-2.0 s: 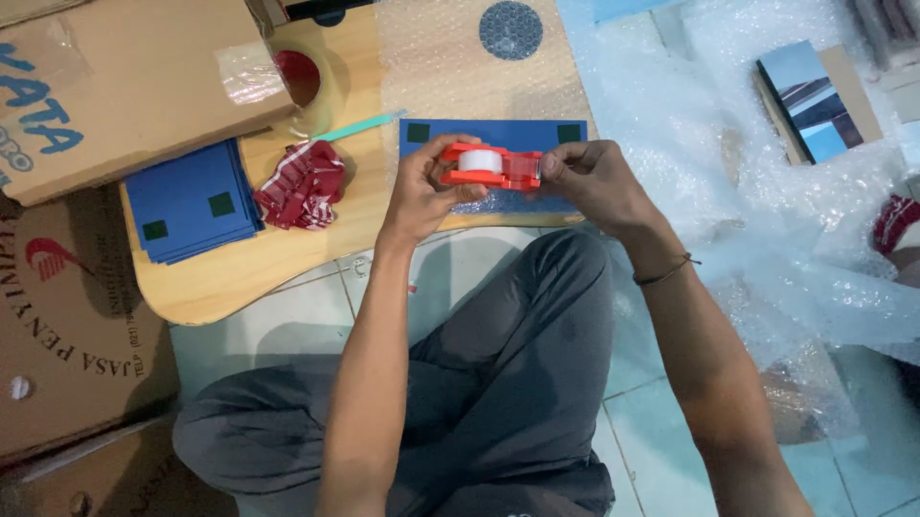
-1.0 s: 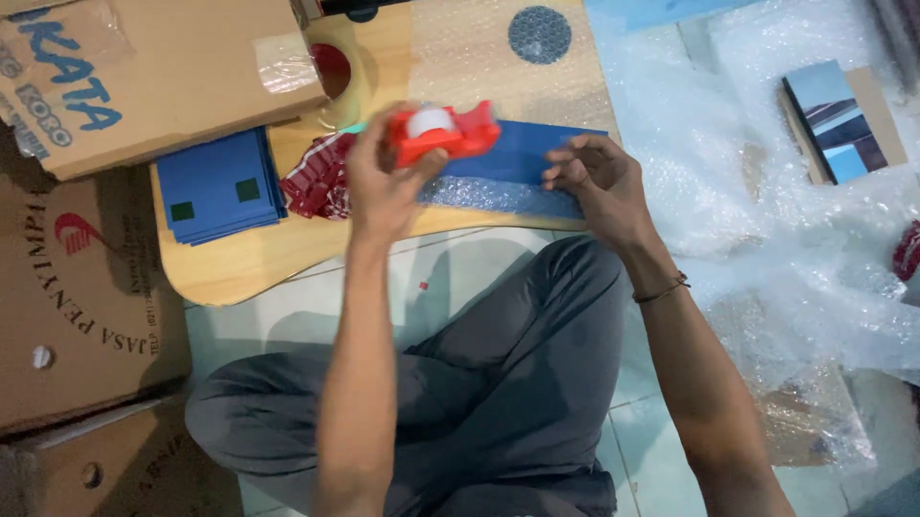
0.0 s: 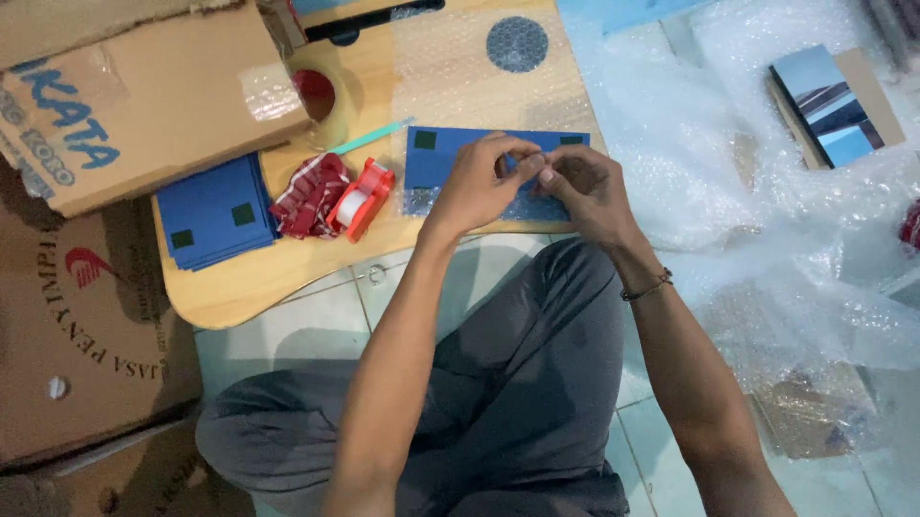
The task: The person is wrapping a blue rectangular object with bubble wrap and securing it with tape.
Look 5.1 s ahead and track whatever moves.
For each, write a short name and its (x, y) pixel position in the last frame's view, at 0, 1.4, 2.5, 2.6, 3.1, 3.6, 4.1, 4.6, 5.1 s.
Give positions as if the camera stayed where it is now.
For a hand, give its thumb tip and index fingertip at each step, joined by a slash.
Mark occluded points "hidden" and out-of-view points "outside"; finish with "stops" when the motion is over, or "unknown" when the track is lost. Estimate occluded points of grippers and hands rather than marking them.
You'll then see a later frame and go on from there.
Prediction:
left hand: (540, 159)/(541, 151) (483, 165)/(485, 177) (498, 186)/(499, 190) (497, 186)/(499, 189) (495, 195)/(494, 171) (498, 183)/(492, 193) (479, 177)/(494, 178) (498, 202)/(494, 187) (504, 200)/(505, 181)
right hand: (541, 176)/(541, 161) (512, 197)/(519, 179) (516, 197)/(520, 178) (517, 197)/(520, 179) (516, 199)/(523, 176) (513, 196)/(527, 165) (514, 198)/(533, 161) (515, 199)/(534, 158) (510, 199)/(532, 154)

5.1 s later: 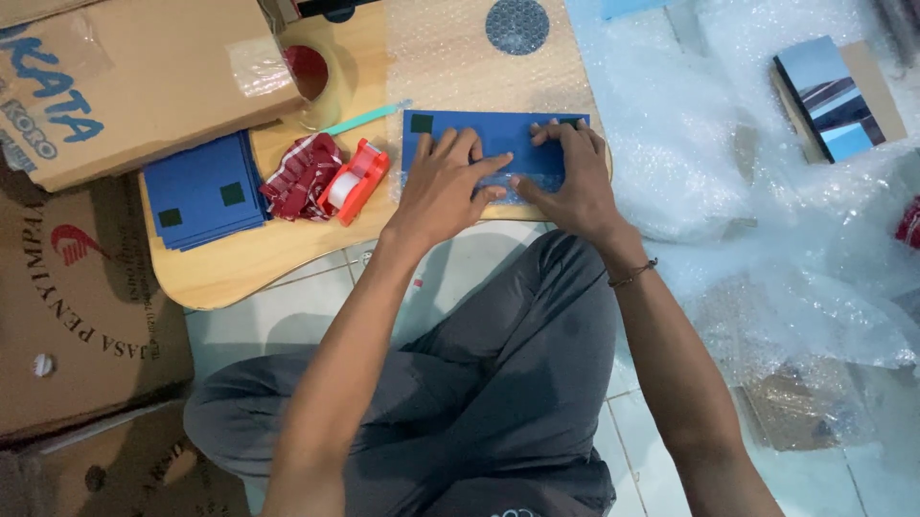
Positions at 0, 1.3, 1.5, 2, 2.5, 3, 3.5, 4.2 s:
blue rectangular panel: (497, 158) (497, 155) (498, 158) (494, 186) (499, 196) (513, 126) (489, 184) (486, 182)
bubble wrap sheet: (489, 79) (487, 78) (488, 80) (484, 111) (485, 128) (486, 91) (484, 114) (488, 121)
left hand: (504, 184)/(506, 165) (492, 190)/(496, 160) (487, 235)/(484, 175) (452, 228)/(475, 206) (472, 224)/(465, 208) (478, 132)/(464, 127) (452, 74)/(444, 16) (450, 97)/(463, 67)
right hand: (511, 184)/(534, 137) (509, 182)/(533, 139) (501, 219)/(524, 143) (557, 230)/(537, 213) (587, 216)/(573, 203) (594, 122)/(586, 104) (564, 228)/(551, 212) (548, 227)/(548, 212)

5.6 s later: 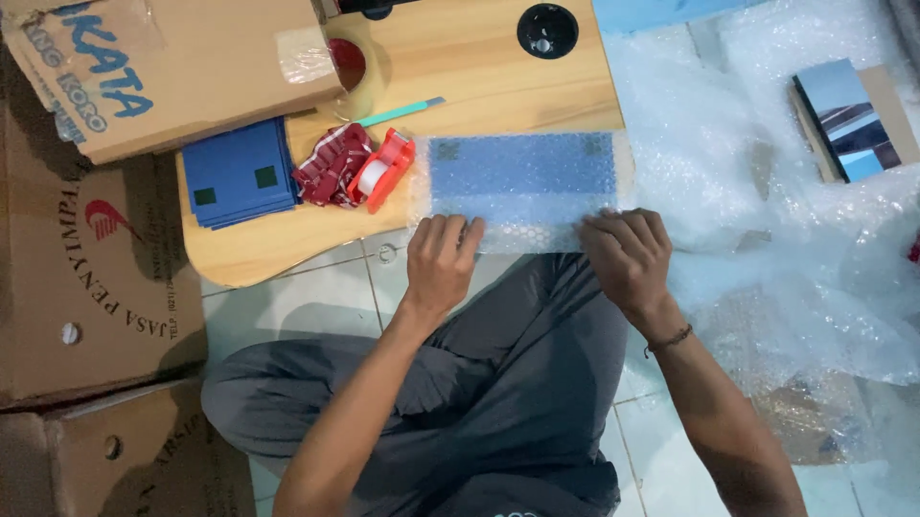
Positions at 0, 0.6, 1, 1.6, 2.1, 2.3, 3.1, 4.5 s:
red tape dispenser: (382, 169) (382, 169) (382, 169) (382, 169) (382, 169) (382, 169) (521, 92) (533, 107)
blue rectangular panel: (522, 180) (533, 145) (522, 152) (524, 172) (522, 175) (518, 175) (521, 179) (528, 165)
bubble wrap sheet: (520, 191) (533, 148) (522, 152) (524, 172) (522, 175) (518, 175) (521, 179) (528, 165)
left hand: (464, 221)/(482, 221) (460, 124)/(488, 119) (469, 103)/(468, 102) (505, 156)/(483, 133) (505, 161)/(485, 134) (496, 168)/(481, 132) (529, 122)/(502, 63) (526, 135)/(542, 109)
right hand: (576, 217)/(577, 225) (636, 126)/(615, 130) (590, 115)/(581, 99) (569, 142)/(580, 138) (510, 164)/(514, 131) (510, 164)/(511, 142) (527, 150)/(520, 143) (560, 128)/(555, 123)

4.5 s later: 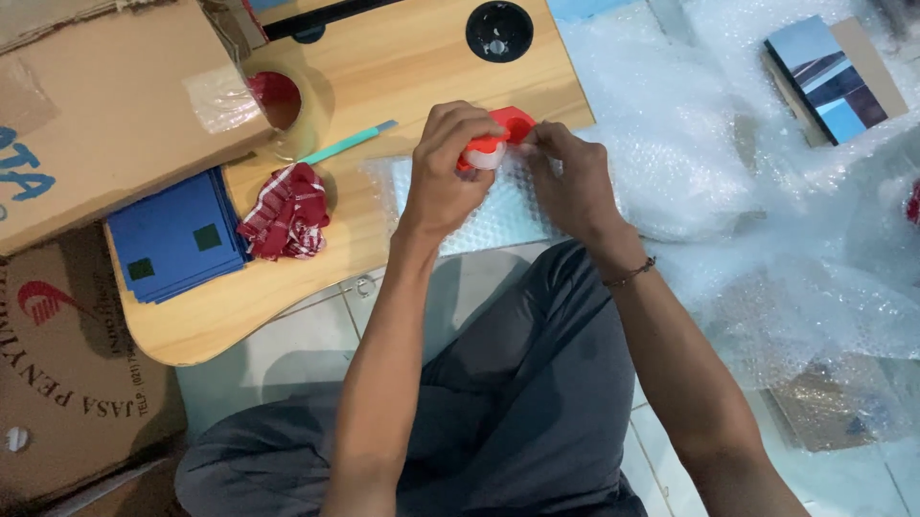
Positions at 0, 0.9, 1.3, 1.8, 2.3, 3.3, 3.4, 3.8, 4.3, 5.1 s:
red tape dispenser: (494, 138) (494, 144) (492, 147) (490, 146) (495, 146) (494, 146) (496, 146) (495, 147) (495, 150) (457, 119)
left hand: (494, 158)/(507, 132) (501, 172)/(489, 125) (498, 173)/(487, 133) (501, 174)/(485, 129) (505, 173)/(479, 126) (499, 176)/(471, 124) (500, 176)/(471, 125) (500, 178)/(471, 128) (497, 180)/(470, 127) (452, 155)/(409, 105)
right hand: (530, 147)/(524, 142) (543, 129)/(545, 148) (549, 130)/(550, 143) (547, 141)/(556, 116) (553, 143)/(589, 130) stops

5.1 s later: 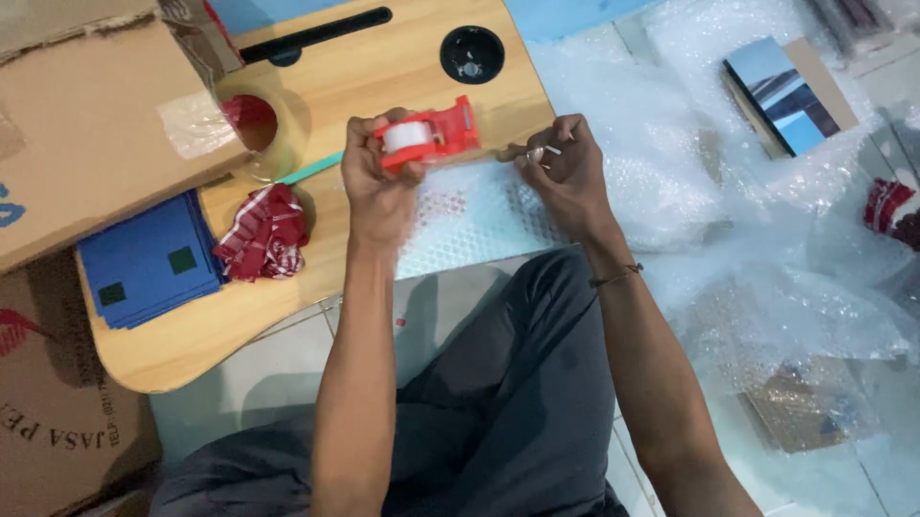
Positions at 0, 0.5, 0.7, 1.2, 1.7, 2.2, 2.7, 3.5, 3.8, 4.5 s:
red tape dispenser: (427, 135) (398, 107) (400, 105) (387, 111) stops
left hand: (425, 170)/(381, 123) (405, 128)/(368, 82) (401, 132)/(369, 85) (466, 178)/(469, 170) (501, 171)/(492, 152) (467, 150)/(471, 150) (451, 167)/(452, 171) (445, 183)/(450, 173) (443, 180)/(437, 162) (447, 188)/(437, 160)
right hand: (520, 157)/(559, 138) (518, 179)/(555, 138) (520, 180)/(553, 140) (515, 176)/(553, 137) (505, 177)/(538, 136) (515, 175)/(555, 123) (473, 200)/(477, 183) (473, 196)/(478, 190) (474, 195)/(477, 191) (478, 194)/(473, 182)

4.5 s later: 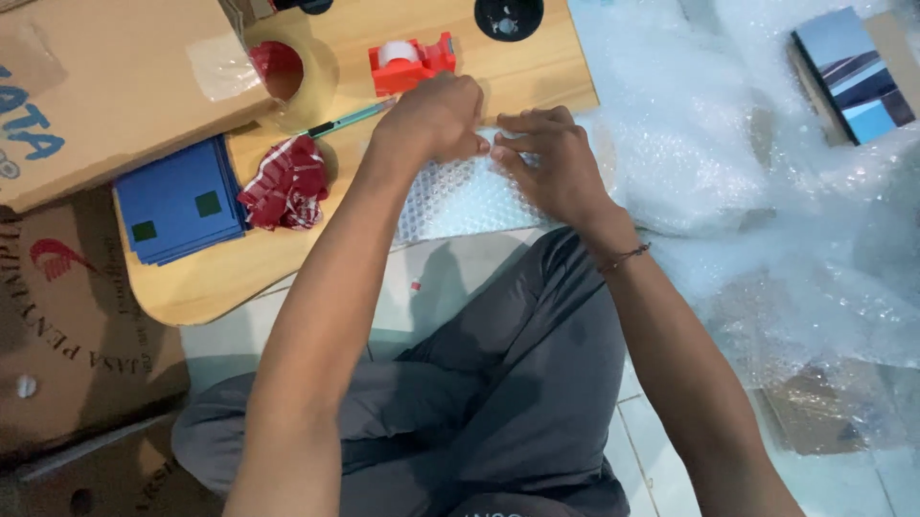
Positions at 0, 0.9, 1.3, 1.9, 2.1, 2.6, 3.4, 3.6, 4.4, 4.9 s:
blue rectangular panel: (493, 180) (484, 183) (498, 185) (498, 174) (495, 177) (514, 159) (503, 146) (504, 144) (506, 143) (511, 139)
bubble wrap sheet: (493, 180) (484, 183) (498, 185) (498, 174) (495, 177) (514, 156) (503, 140) (504, 138) (506, 137) (511, 133)
left hand: (473, 152)/(465, 120) (470, 140)/(458, 147) (436, 183)/(436, 160) (412, 206)/(413, 193) (422, 265)/(415, 220) (438, 239)/(444, 232) (453, 232)/(449, 229) (453, 227)/(455, 227) (428, 249)/(445, 237) (455, 224)/(450, 217)
right hand: (501, 159)/(498, 146) (608, 103)/(575, 120) (645, 129)/(616, 162) (441, 255)/(454, 244) (444, 265)/(468, 247) (479, 260)/(495, 251) (476, 242)/(510, 230) (474, 233)/(501, 230) (480, 236)/(499, 228) (488, 229)/(504, 223)

